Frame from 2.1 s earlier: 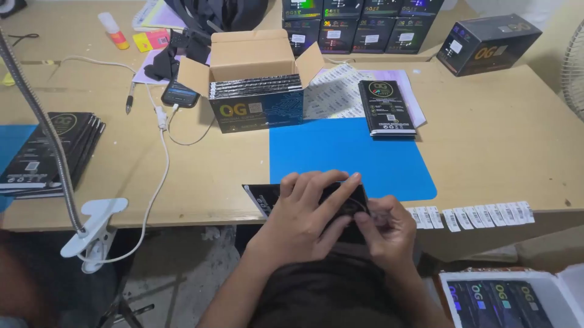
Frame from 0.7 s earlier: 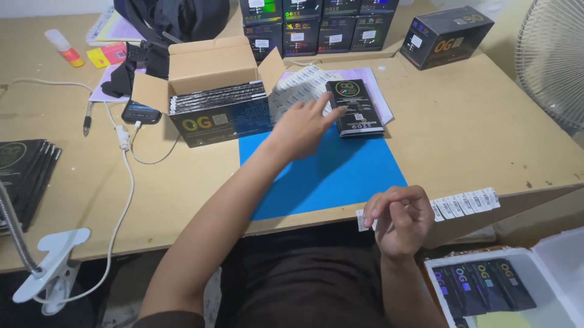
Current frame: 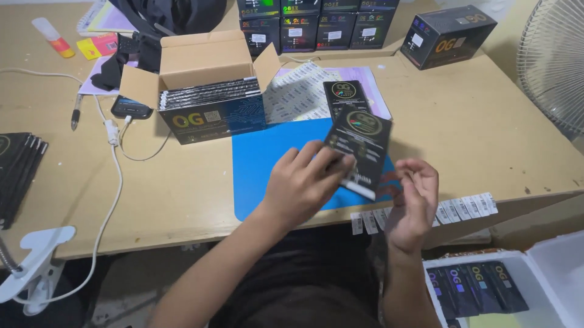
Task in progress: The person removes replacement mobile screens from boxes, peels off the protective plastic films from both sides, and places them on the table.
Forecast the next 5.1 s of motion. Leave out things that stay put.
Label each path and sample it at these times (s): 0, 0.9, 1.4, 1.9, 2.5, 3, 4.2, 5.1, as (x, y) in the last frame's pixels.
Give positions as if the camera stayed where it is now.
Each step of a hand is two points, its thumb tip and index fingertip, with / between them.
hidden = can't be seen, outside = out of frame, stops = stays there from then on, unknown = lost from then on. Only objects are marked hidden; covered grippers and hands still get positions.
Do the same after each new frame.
black OG screen packet: (357, 153) (287, 210) (299, 204) (307, 200) (312, 199) (293, 188) (282, 148) (289, 123)
phone screen with orange flex cable: hidden hidden hidden hidden hidden (391, 168) (414, 172) (370, 199)
left hand: (344, 164)/(348, 161) (305, 229)/(309, 179) (310, 231)/(329, 185) (305, 225)/(329, 190) (313, 222)/(334, 192) (301, 207)/(307, 179) (291, 170)/(257, 161) (299, 182)/(313, 168)
right hand: (410, 185)/(410, 164) (358, 202)/(341, 188) (354, 202)/(341, 203) (366, 194)/(356, 204) (369, 190)/(358, 197) (446, 172)/(428, 181) (478, 170)/(461, 175) (430, 175)/(414, 188)

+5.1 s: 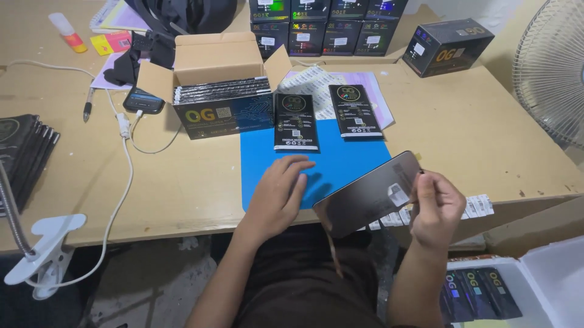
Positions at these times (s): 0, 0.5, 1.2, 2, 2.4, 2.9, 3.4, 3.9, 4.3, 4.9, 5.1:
phone screen with orange flex cable: (370, 195) (328, 205) (332, 206) (317, 212) (313, 205) (314, 208) (319, 207) (316, 205) (318, 202) (322, 195) (322, 196)
left hand: (303, 175)/(317, 163) (312, 208)/(326, 204) (322, 216)/(324, 212) (320, 210)/(317, 202) (315, 204)/(312, 203) (317, 206)/(311, 212) (325, 211)/(312, 211) (322, 206)/(316, 211) (326, 203)/(320, 209) (327, 200)/(326, 195) (329, 198)/(327, 193)
right hand: (427, 174)/(411, 186) (345, 188)/(337, 198) (328, 205)/(347, 211) (326, 210)/(329, 214) (324, 208)/(324, 208) (325, 214)/(331, 226) (331, 214)/(333, 218) (330, 217)/(340, 237) (334, 214)/(344, 235) (342, 203)/(337, 204) (340, 204)/(336, 205)

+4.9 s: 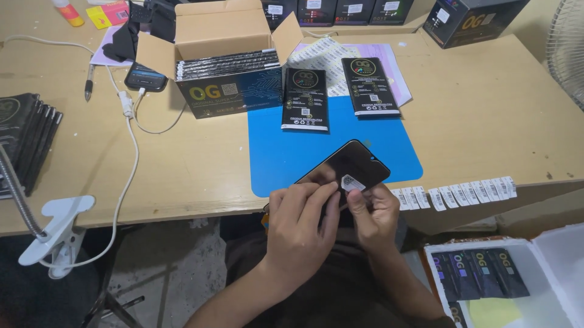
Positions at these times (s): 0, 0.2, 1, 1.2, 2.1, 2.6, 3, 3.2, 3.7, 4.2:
phone screen with orange flex cable: (332, 184) (331, 185) (330, 184) (332, 181) (332, 184) (331, 184) (330, 185) (327, 186) (330, 197) (332, 199)
left hand: (338, 191)/(336, 186) (340, 189)/(338, 185) (331, 186)/(330, 191) (333, 188)/(332, 193) (342, 191)/(334, 202) (337, 195)/(328, 206) (341, 195)/(328, 206) (328, 196)/(323, 209) (335, 207)/(316, 226) (334, 210)/(320, 237)
right hand: (352, 192)/(347, 192) (351, 193)/(346, 193) (345, 192)/(344, 204) (348, 190)/(345, 202) (349, 203)/(357, 216) (347, 202)/(344, 203) (346, 203)/(354, 223) (342, 205)/(343, 205) (340, 215)/(356, 198) (335, 219)/(342, 204)

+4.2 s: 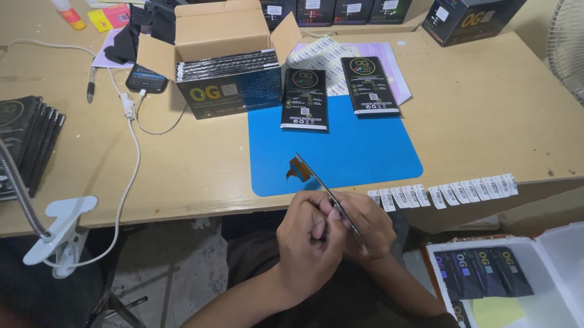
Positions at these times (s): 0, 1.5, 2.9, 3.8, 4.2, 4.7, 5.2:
phone screen with orange flex cable: (330, 198) (326, 194) (334, 195) (330, 204) (329, 205) (314, 200) (337, 168)
left hand: (332, 209)/(319, 237) (329, 206)/(311, 223) (302, 207)/(292, 190) (335, 205)/(333, 194) (327, 205)/(327, 209) (314, 197)/(313, 198) (328, 215)/(329, 196)
right hand: (334, 218)/(341, 203) (339, 214)/(334, 197) (357, 196)/(366, 221) (348, 201)/(360, 224) (346, 199)/(360, 222) (342, 214)/(328, 196) (350, 195)/(348, 187)

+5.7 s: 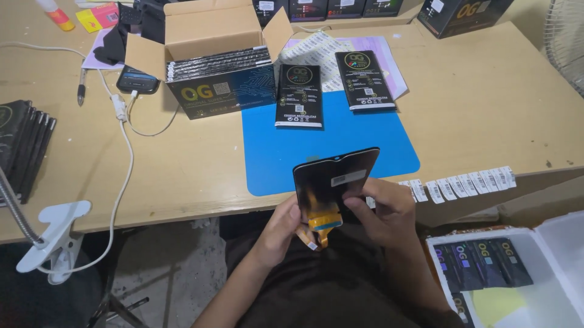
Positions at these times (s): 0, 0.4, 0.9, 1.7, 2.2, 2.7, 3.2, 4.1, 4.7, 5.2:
phone screen with orange flex cable: (333, 182) (346, 180) (341, 161) (318, 162) (350, 144) (393, 121) (363, 137) (297, 195) (297, 180) (322, 166)
left hand: (296, 204)/(325, 200) (311, 247)/(324, 209) (333, 228)/(333, 213) (318, 219)/(314, 231) (315, 216)/(327, 229) (339, 265)/(351, 258) (349, 286)/(358, 277) (315, 236)/(314, 233) (281, 237)/(290, 227) (36, 222)/(32, 229)
right hand: (347, 196)/(347, 189) (355, 195)/(353, 192) (352, 189)/(351, 179) (333, 185)/(328, 176) (355, 175)/(354, 165) (398, 150)/(393, 147) (369, 166)/(368, 151) (315, 202)/(297, 201) (309, 205)/(299, 198) (335, 194)/(331, 204)

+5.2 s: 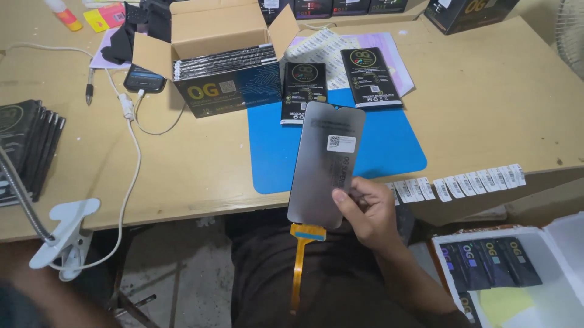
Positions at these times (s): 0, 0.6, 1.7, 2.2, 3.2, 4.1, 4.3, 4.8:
phone screen with orange flex cable: (326, 165) (304, 185) (343, 165) (336, 173) (317, 176) (313, 187) (312, 181) (308, 186)
left hand: (43, 220)/(39, 227) (168, 284)/(159, 281) (317, 229)/(309, 233) (312, 194)/(304, 182) (305, 198)/(299, 180) (276, 261)/(275, 232) (304, 265)/(291, 252) (305, 224)/(307, 227)
right hand: (339, 194)/(335, 203) (318, 208)/(334, 226) (361, 186)/(357, 203) (353, 188)/(348, 195) (331, 181)/(324, 190) (334, 196)/(316, 189) (331, 193)/(314, 185) (324, 201)/(309, 193)

